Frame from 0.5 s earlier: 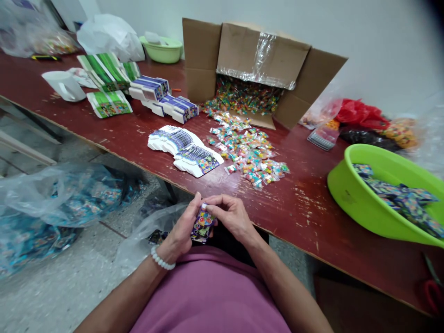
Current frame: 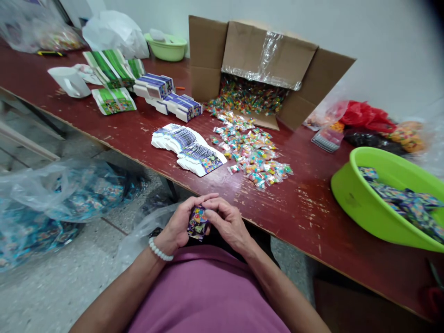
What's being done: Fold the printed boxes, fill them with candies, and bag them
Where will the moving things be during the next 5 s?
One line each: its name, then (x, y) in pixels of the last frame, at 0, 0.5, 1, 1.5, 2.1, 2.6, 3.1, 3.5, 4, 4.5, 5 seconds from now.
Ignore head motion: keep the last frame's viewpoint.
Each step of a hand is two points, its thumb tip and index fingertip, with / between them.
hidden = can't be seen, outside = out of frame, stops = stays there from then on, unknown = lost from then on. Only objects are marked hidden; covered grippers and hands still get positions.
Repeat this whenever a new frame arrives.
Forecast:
purple printed candy box: (198, 222) (167, 229) hidden hidden hidden hidden hidden hidden hidden hidden hidden
purple printed candy box: (210, 163) (210, 163) (211, 164) (207, 164) (219, 211) (215, 202) (216, 203) (217, 212) (210, 213) (210, 213) (202, 234)
left hand: (206, 201)/(217, 197) (172, 212)/(174, 214) (177, 200)/(180, 195) (194, 171)/(193, 159) (228, 226)/(238, 217) (233, 206)/(228, 206) (222, 201)/(215, 182) (223, 204)/(217, 191) (210, 189)/(220, 206) (213, 192)/(218, 188) (209, 221)/(203, 216)
right hand: (203, 212)/(200, 211) (213, 164)/(218, 154) (207, 166)/(220, 158) (219, 161)/(223, 159) (229, 188)/(226, 187) (225, 194)/(224, 199) (225, 191)/(224, 188) (222, 193)/(222, 188) (218, 195)/(217, 197) (220, 196)/(217, 203) (229, 174)/(230, 170)

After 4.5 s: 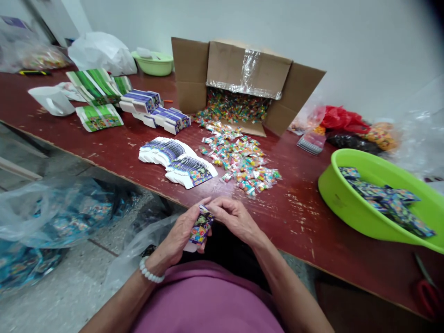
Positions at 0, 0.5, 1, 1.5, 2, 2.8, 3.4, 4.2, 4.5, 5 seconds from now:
purple printed candy box: (200, 228) (194, 251) (172, 247) (200, 233) (199, 231) (194, 235) (173, 237) hidden hidden hidden
purple printed candy box: (201, 174) (201, 174) (201, 174) (201, 174) (201, 174) (201, 174) (201, 174) (198, 189) (194, 234) (196, 221)
small clear candy packet: (227, 176) (221, 180) (225, 183) (213, 213) hidden hidden hidden hidden hidden hidden
left hand: (201, 207)/(209, 201) (199, 237)/(194, 231) (177, 249)/(180, 243) (206, 235)/(210, 223) (200, 208)/(213, 221) (192, 205)/(214, 214) (177, 217)/(184, 214) (152, 214)/(155, 211) (195, 239)/(215, 232) (216, 228)/(213, 231)
right hand: (208, 211)/(206, 218) (220, 184)/(220, 181) (233, 180)/(232, 184) (221, 204)/(221, 206) (218, 210)/(217, 201) (200, 221)/(201, 224) (199, 199)/(198, 196) (211, 177)/(214, 179) (202, 203)/(203, 203) (204, 218)/(200, 207)

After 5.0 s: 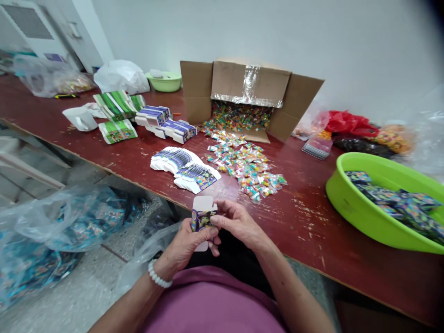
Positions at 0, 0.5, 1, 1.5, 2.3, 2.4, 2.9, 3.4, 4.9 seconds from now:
purple printed candy box: (203, 222) (209, 216) (210, 228) (203, 228) (202, 228) (202, 231) (185, 257) (198, 236) (206, 239)
small clear candy packet: hidden hidden hidden hidden hidden hidden (249, 191) (232, 196) hidden
left hand: (221, 230)/(219, 233) (207, 214)/(195, 196) (212, 219)/(206, 212) (205, 208)/(213, 216) (207, 212)/(210, 209) (208, 220)/(209, 217) (187, 258)/(193, 248) (203, 236)/(206, 228) (214, 220)/(217, 219)
right hand: (210, 219)/(206, 209) (213, 204)/(218, 190) (213, 205)/(214, 206) (212, 208)/(209, 213) (209, 202)/(208, 207) (213, 185)/(213, 183) (248, 194)/(248, 188) (237, 195)/(236, 198) (214, 230)/(214, 225)

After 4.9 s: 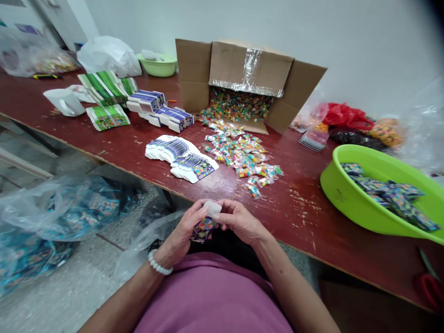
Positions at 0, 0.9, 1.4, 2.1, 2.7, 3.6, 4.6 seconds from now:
purple printed candy box: (204, 226) (201, 227) (193, 227) (165, 217) hidden hidden hidden
purple printed candy box: (203, 168) (203, 168) (203, 168) (202, 170) (200, 211) (204, 209) (197, 224)
left hand: (212, 207)/(215, 207) (202, 198)/(218, 201) (203, 204)/(212, 201) (172, 214)/(173, 210) (200, 203)/(218, 213) (206, 206)/(191, 190) (197, 200)/(210, 211)
right hand: (212, 217)/(212, 213) (208, 214)/(207, 216) (204, 218)/(199, 218) (205, 171)/(216, 166) (211, 185)/(212, 187) (210, 196)/(210, 197) (206, 206)/(204, 209)

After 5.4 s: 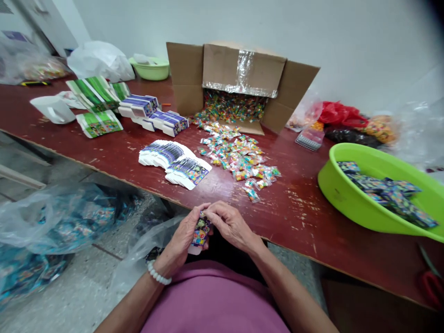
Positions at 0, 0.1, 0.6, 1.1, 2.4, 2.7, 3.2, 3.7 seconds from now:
purple printed candy box: (201, 232) (205, 233) (195, 247) (175, 249) (190, 233) (174, 222) (160, 226) hidden
small clear candy packet: (251, 193) (251, 193) (249, 193) (234, 201) hidden hidden hidden hidden
left hand: (202, 206)/(212, 206) (207, 209)/(214, 209) (201, 230)/(201, 230) (176, 259)/(182, 250) (196, 202)/(206, 214) (183, 195)/(195, 203) (172, 205)/(184, 201) unknown
right hand: (208, 215)/(206, 225) (209, 217)/(206, 225) (252, 199)/(256, 198) (240, 201)/(240, 198) (203, 220)/(198, 220) (179, 210)/(181, 208) (171, 215)/(170, 216) (200, 179)/(202, 172)

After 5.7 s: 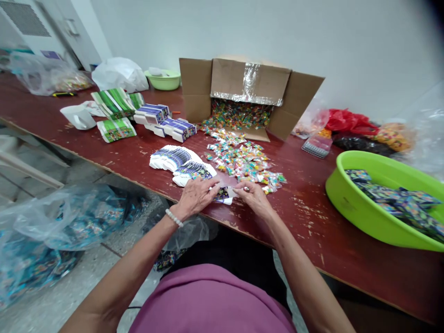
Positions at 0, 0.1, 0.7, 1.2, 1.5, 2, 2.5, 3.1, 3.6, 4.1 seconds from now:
purple printed candy box: (220, 192) (221, 192) (219, 233) (213, 227) (214, 217) (219, 221) (216, 233) (215, 230) (214, 237) (204, 245)
left hand: (219, 187)/(220, 186) (221, 188)/(220, 193) (228, 236)/(237, 235) (228, 228)/(228, 228) (229, 220)/(227, 217) (223, 217)/(217, 200) (221, 216)/(216, 205) (216, 210)/(225, 223) (219, 216)/(223, 212) (206, 242)/(204, 231)
right hand: (235, 189)/(236, 191) (236, 189)/(236, 191) (225, 203)/(224, 204) (224, 209)/(220, 196) (224, 206)/(226, 215) (227, 206)/(225, 203) (225, 210)/(226, 212) (221, 211)/(222, 212) (221, 218)/(219, 220) (251, 192)/(249, 192)

